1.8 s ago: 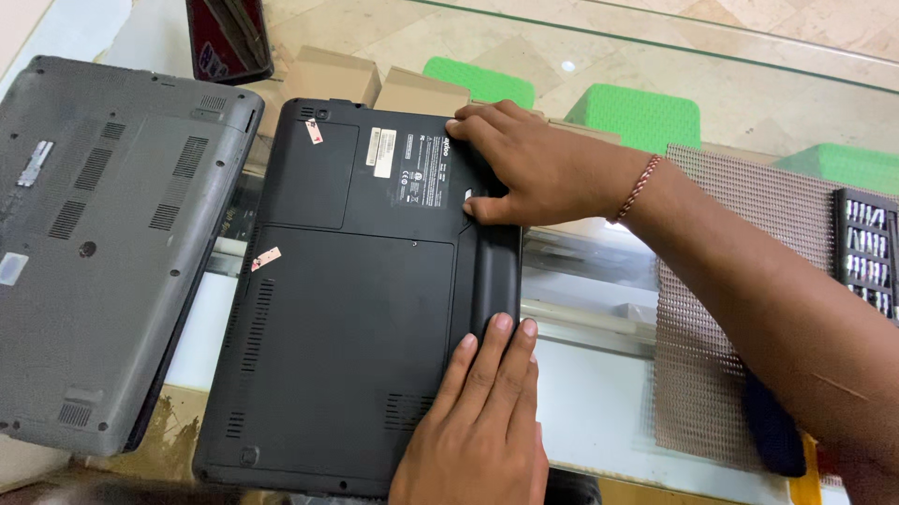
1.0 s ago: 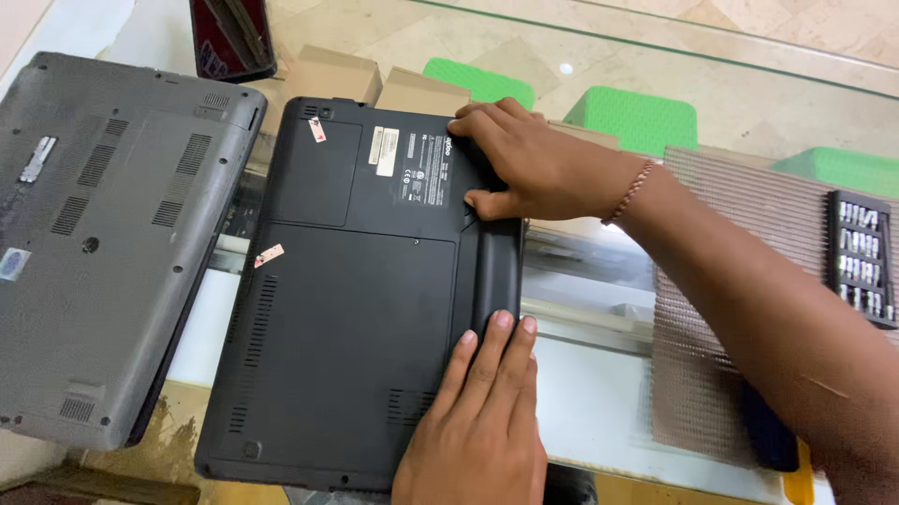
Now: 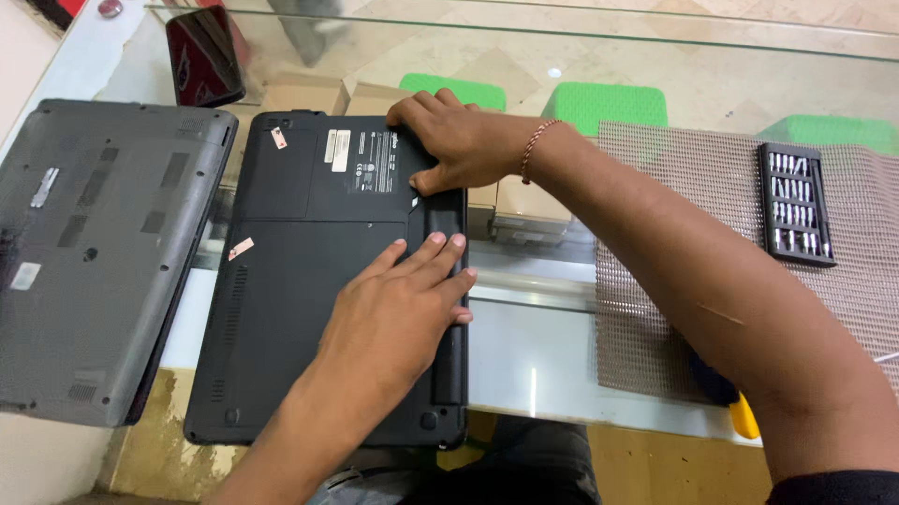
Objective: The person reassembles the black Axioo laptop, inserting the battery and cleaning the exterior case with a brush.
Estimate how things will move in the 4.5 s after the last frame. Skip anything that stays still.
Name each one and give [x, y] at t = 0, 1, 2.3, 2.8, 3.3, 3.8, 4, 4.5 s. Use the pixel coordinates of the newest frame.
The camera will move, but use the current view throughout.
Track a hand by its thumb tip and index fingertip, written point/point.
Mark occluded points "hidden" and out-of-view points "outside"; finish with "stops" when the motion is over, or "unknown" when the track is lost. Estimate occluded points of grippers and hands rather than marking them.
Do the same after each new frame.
left hand: [460, 309]/[470, 272] [364, 354]/[350, 289] [368, 353]/[352, 293] [368, 353]/[353, 291] [370, 352]/[354, 290] [369, 352]/[351, 291] [367, 353]/[351, 291] [417, 275]/[421, 229]
right hand: [418, 186]/[393, 129] [428, 270]/[439, 210] [376, 136]/[392, 95] [419, 184]/[390, 120] [418, 191]/[393, 121] [417, 188]/[395, 131] [420, 187]/[393, 129] [422, 187]/[401, 132]

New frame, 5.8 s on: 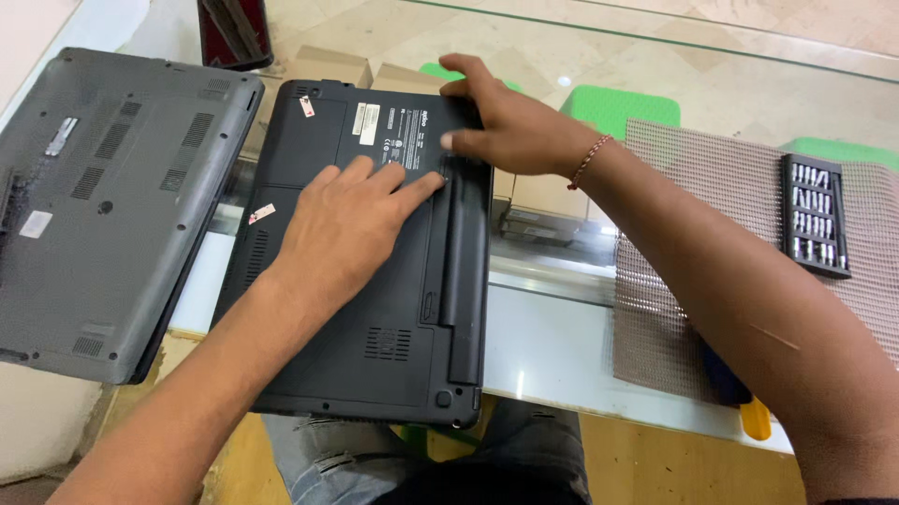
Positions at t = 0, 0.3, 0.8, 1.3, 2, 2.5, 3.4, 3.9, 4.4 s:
left hand: [381, 203]/[432, 175] [389, 202]/[435, 177] [388, 201]/[431, 185] [405, 203]/[420, 176] [442, 169]/[473, 121] [433, 167]/[456, 119] [443, 160]/[451, 118] [404, 124]/[439, 94] [401, 128]/[432, 106]
right hand: [446, 142]/[442, 66] [430, 160]/[438, 86] [427, 155]/[436, 99] [444, 102]/[437, 93] [481, 57]/[462, 68] [478, 57]/[458, 66] [473, 69]/[467, 62] [515, 220]/[418, 136] [510, 210]/[424, 146]

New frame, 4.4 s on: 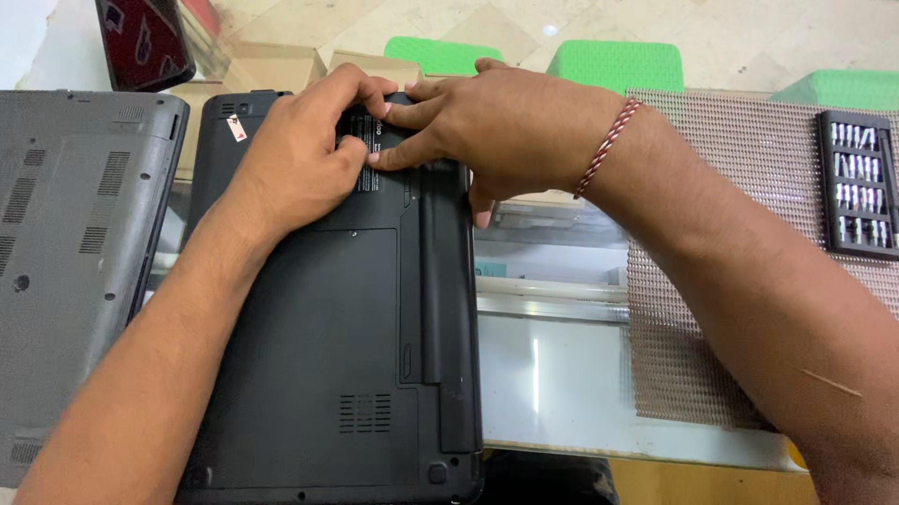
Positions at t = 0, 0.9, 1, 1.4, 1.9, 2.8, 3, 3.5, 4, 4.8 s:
left hand: [341, 147]/[374, 115] [403, 197]/[398, 103] [401, 190]/[398, 104] [397, 185]/[398, 114] [395, 184]/[390, 103] [380, 156]/[379, 90] [384, 174]/[386, 93] [397, 187]/[394, 102] [393, 183]/[391, 113] [400, 180]/[393, 117]
right hand: [489, 223]/[375, 161] [476, 215]/[384, 103] [476, 218]/[383, 107] [474, 212]/[384, 116] [460, 202]/[383, 119] [401, 75]/[404, 83] [409, 70]/[407, 84] [415, 88]/[402, 87] [407, 83]/[403, 95] [413, 84]/[409, 89]

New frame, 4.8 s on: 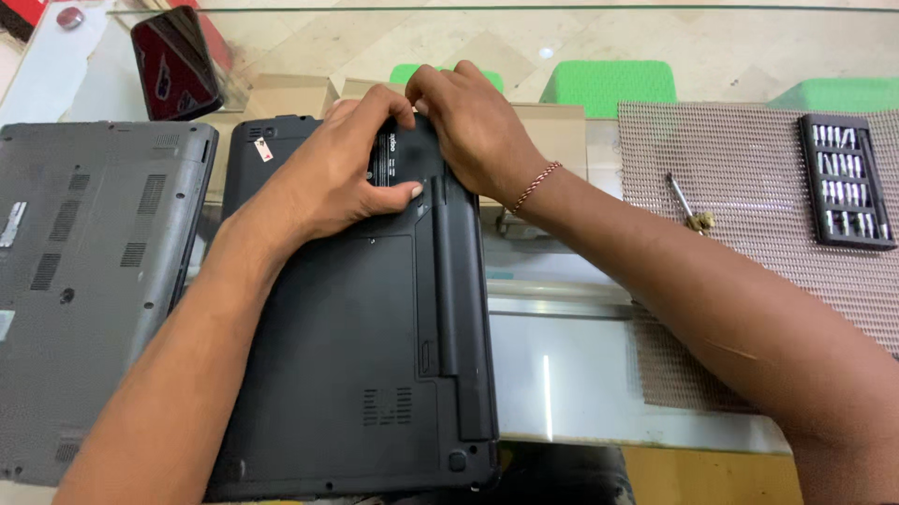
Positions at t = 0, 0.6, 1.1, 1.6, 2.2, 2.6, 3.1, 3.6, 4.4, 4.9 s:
left hand: [413, 192]/[406, 136] [411, 194]/[403, 140] [412, 193]/[406, 127] [392, 174]/[399, 127] [383, 177]/[395, 130] [384, 176]/[397, 131] [387, 184]/[400, 138] [413, 206]/[412, 149] stops
right hand: [422, 106]/[419, 111] [413, 119]/[422, 115] [429, 90]/[431, 90] [430, 315]/[381, 355] [453, 411]/[437, 448] outside [502, 231]/[498, 245] [460, 232]/[492, 237] [460, 234]/[486, 239] [460, 233]/[484, 239]

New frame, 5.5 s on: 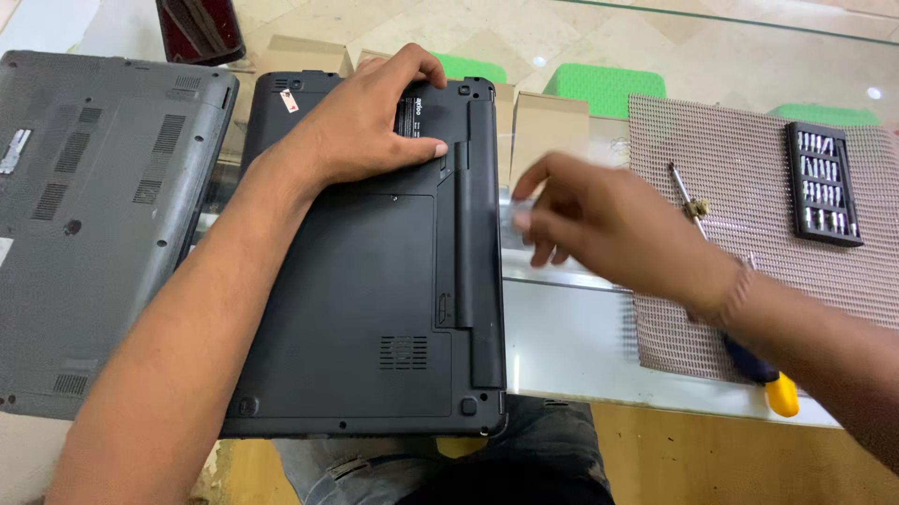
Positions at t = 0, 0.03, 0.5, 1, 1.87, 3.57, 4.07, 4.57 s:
left hand: [438, 150]/[438, 88] [437, 150]/[437, 87] [425, 97]/[434, 72] [444, 209]/[463, 134] [460, 219]/[461, 123] [445, 136]/[451, 48] [444, 156]/[453, 79] [442, 158]/[436, 97]
right hand: [517, 223]/[517, 213] [520, 239]/[517, 223] [588, 476]/[592, 434] outside unknown

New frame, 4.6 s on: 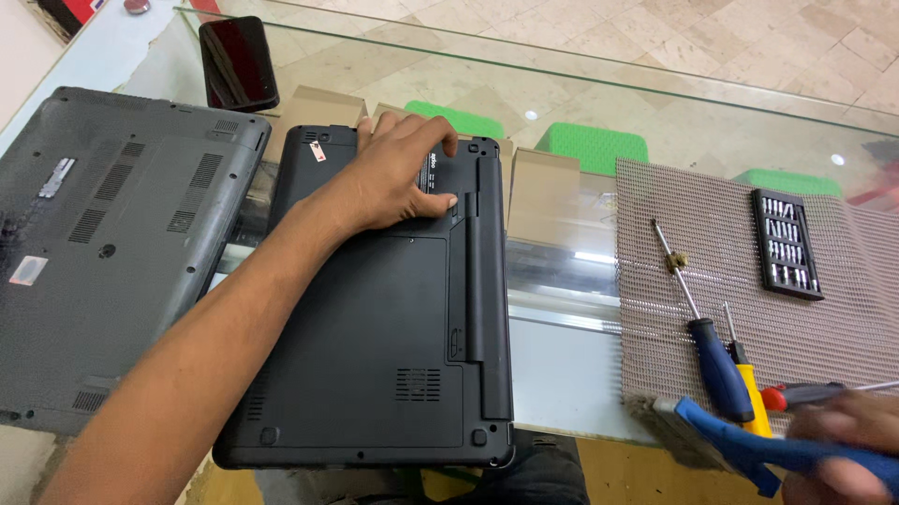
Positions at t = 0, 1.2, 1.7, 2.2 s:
paintbrush with blue handle: hidden [524, 372] [597, 440] [534, 394]
left hand: [451, 207]/[449, 156] [450, 202]/[441, 156] [445, 202]/[439, 154] [399, 308]/[402, 226]

